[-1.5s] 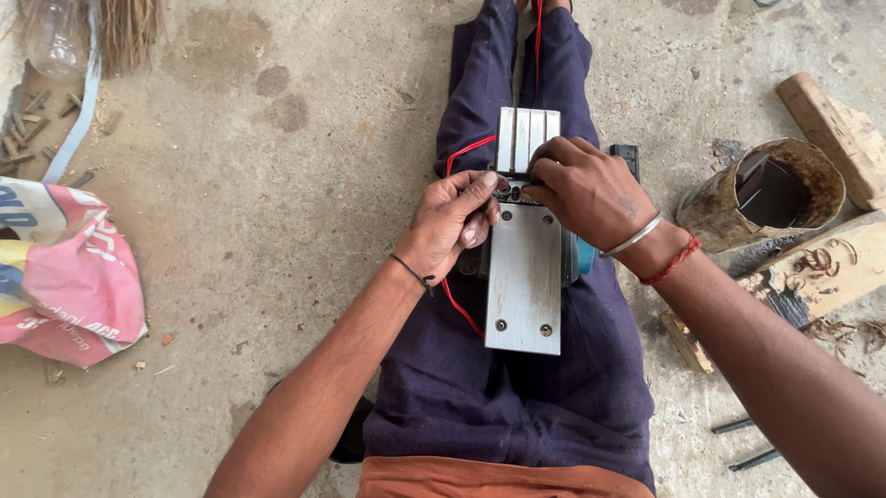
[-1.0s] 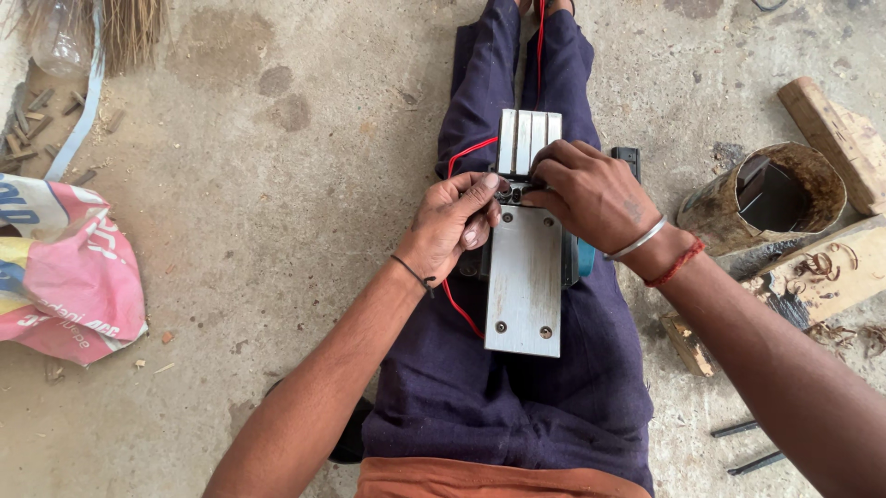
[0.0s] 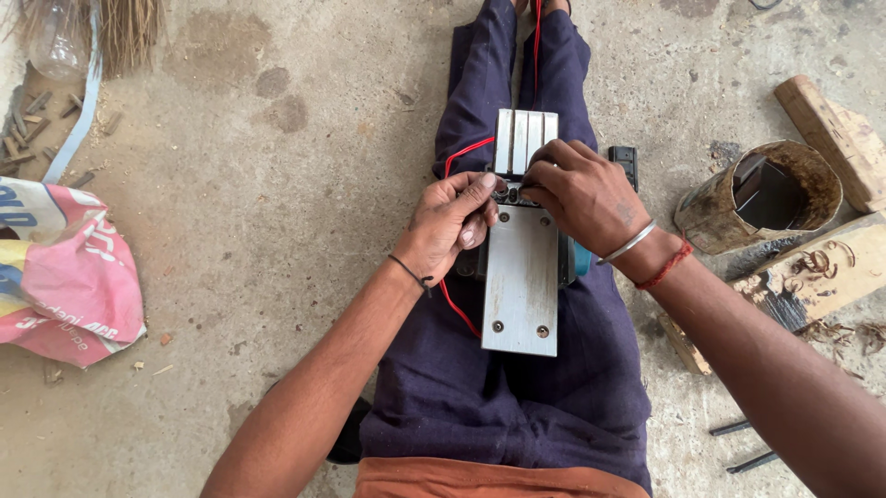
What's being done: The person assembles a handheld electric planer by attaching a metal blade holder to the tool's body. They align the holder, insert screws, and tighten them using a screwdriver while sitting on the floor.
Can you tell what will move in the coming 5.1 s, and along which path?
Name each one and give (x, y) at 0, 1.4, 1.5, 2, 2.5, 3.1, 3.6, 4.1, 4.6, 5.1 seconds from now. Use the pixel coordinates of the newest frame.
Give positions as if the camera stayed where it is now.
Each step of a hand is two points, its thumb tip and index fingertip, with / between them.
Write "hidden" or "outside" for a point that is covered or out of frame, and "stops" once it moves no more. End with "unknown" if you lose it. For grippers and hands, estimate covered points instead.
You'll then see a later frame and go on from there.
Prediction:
left hand: (486, 175)/(497, 192) (485, 176)/(496, 191) (486, 176)/(497, 191) (485, 175)/(498, 191) (486, 175)/(498, 190) (484, 175)/(496, 190) (483, 174)/(497, 190) (460, 157)/(508, 187) (452, 156)/(485, 210) (468, 166)/(496, 181)
right hand: (531, 195)/(537, 185) (524, 191)/(540, 184) (525, 188)/(529, 176) (531, 196)/(530, 185) (527, 190)/(536, 178) (521, 185)/(531, 174) (525, 187)/(533, 173) (514, 177)/(519, 163) (480, 205)/(476, 194) (514, 171)/(507, 157)

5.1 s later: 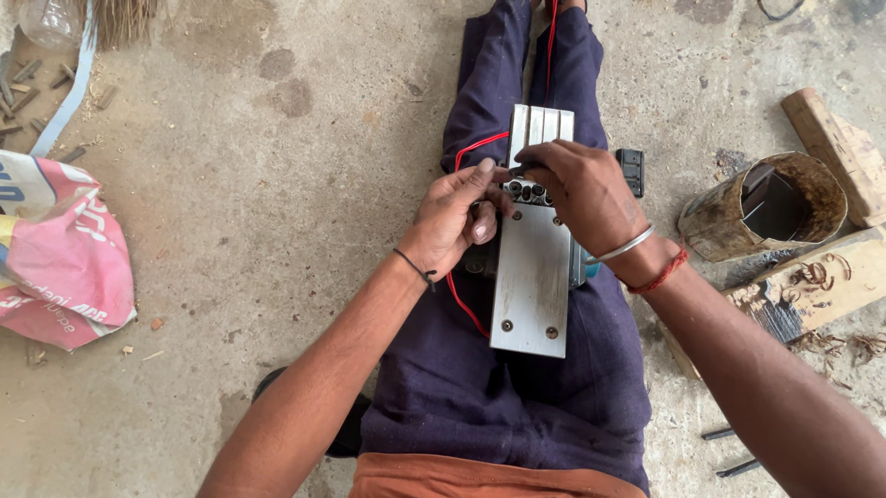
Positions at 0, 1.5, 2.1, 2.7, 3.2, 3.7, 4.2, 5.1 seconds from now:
right hand: (532, 170)/(524, 156) (512, 189)/(534, 172) (513, 198)/(530, 177) (519, 195)/(516, 166) (524, 192)/(519, 178) (515, 193)/(528, 177) stops

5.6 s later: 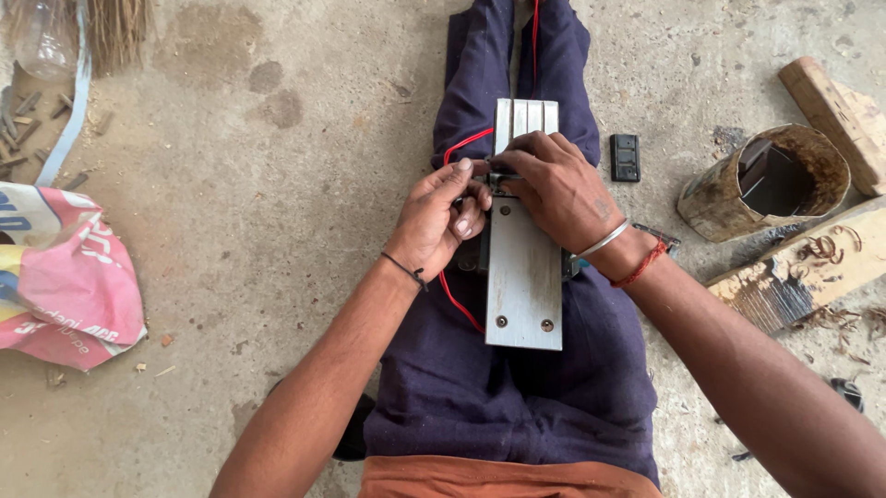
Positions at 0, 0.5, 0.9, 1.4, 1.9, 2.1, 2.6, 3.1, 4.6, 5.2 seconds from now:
right hand: (508, 186)/(501, 158) (505, 183)/(512, 169) (503, 183)/(516, 169) (500, 181)/(512, 169) (499, 178)/(507, 167) (507, 181)/(500, 172) (504, 182)/(513, 167) (501, 179)/(518, 169) (507, 184)/(503, 167) (506, 180)/(503, 163)

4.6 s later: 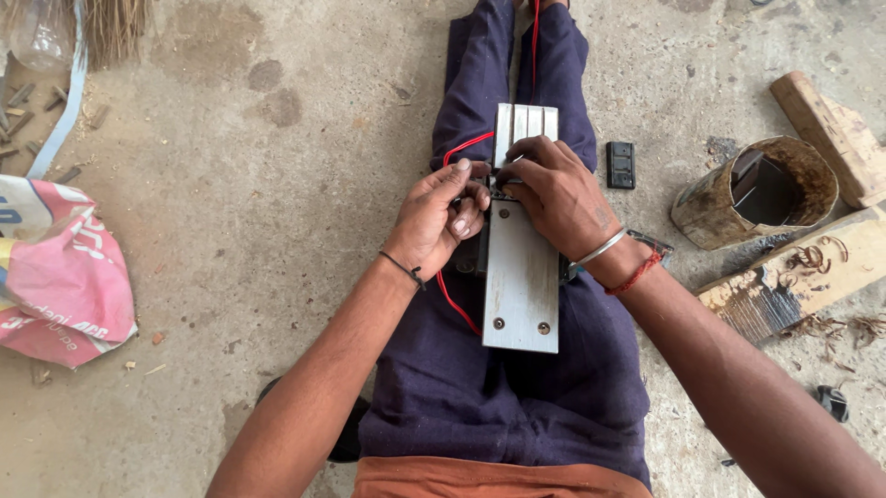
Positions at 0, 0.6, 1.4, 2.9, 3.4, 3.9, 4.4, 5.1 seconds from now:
left hand: (462, 163)/(486, 174) (460, 162)/(484, 175) (461, 175)/(473, 165) (379, 128)/(393, 128) (381, 226)/(377, 219) (390, 226)/(387, 208) (463, 201)/(465, 172) (450, 201)/(455, 184)
right hand: (508, 189)/(504, 172) (506, 184)/(504, 168) (505, 186)/(508, 178) (585, 142)/(594, 128) (595, 228)/(592, 205) (587, 229)/(582, 205) (528, 249)/(522, 235) (541, 245)/(541, 234)

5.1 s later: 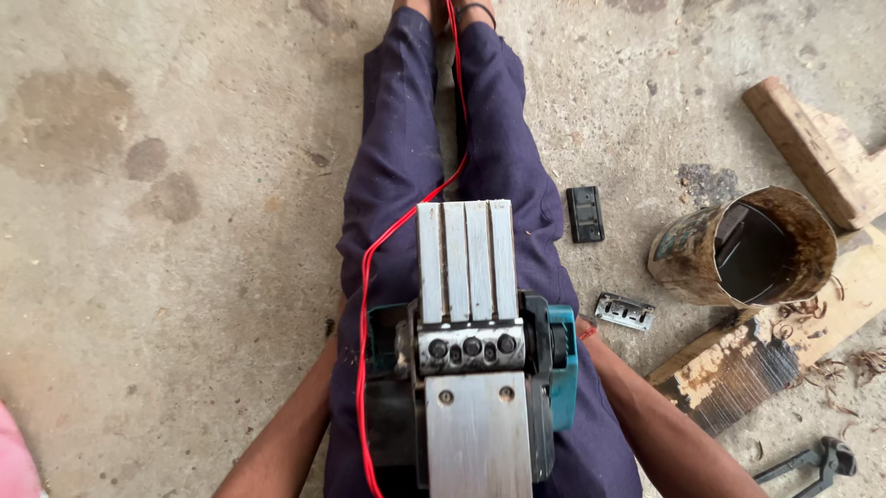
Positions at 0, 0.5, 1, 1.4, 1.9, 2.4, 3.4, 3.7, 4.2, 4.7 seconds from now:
electric planer with silver base and teal body: (473, 393) (473, 393) (473, 393) (473, 393) (473, 393) (488, 389) (492, 375) (489, 384) stops
metal T-handle socket wrench: hidden hidden (340, 252) (308, 299) (310, 308) stops
small thin metal blade: hidden hidden hidden hidden (626, 263) (520, 318) (505, 322) (512, 335) (506, 328) (500, 321)
left hand: (396, 288)/(400, 266) (358, 271)/(356, 251) (327, 273)/(326, 255) (279, 347)/(275, 334) (264, 320)/(253, 295) (512, 315)/(513, 284) (524, 329)/(513, 309) (525, 336)/(517, 314) (524, 342)/(506, 322) (512, 341)/(504, 321)
right hand: (510, 306)/(509, 288) (491, 252)/(488, 245) (501, 238)/(506, 219) (537, 246)/(538, 235) (639, 266)/(634, 255) (536, 330)/(524, 307) (515, 328)/(522, 298) (516, 363)/(526, 332) (516, 322)/(538, 369) (510, 333)/(555, 331)

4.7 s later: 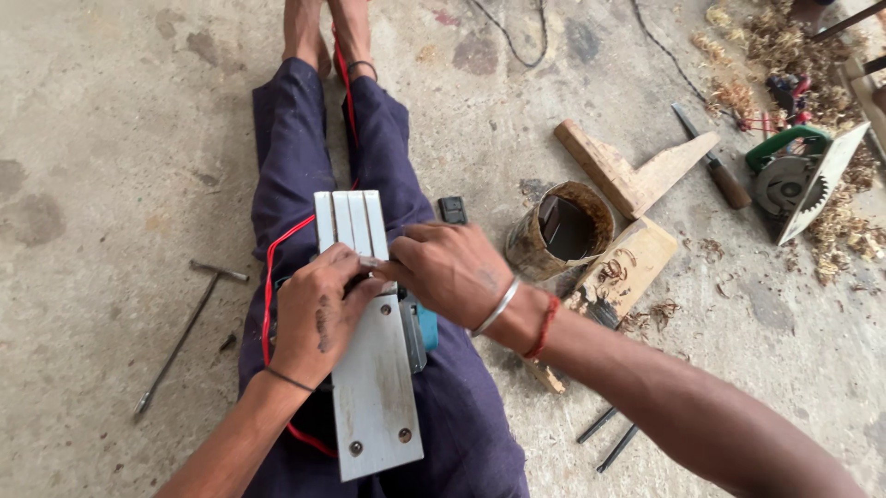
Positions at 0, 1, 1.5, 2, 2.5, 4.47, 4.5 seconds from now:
electric planer with silver base and teal body: (367, 329) (364, 311) (364, 310) (367, 315) (363, 303) (337, 229) (338, 228)
small thin metal blade: (371, 266) (366, 266) (362, 263) (350, 264) (353, 273) hidden hidden
left hand: (383, 281)/(376, 268) (374, 280)/(368, 266) (371, 283)/(360, 265) (370, 292)/(341, 220) (362, 288)/(351, 229) (332, 257)/(343, 241) (332, 257)/(343, 241)
right hand: (379, 272)/(416, 271) (384, 273)/(402, 264) (374, 275)/(395, 268) (385, 280)/(368, 252) (369, 272)/(380, 259) (376, 280)/(353, 261) (379, 280)/(349, 258)

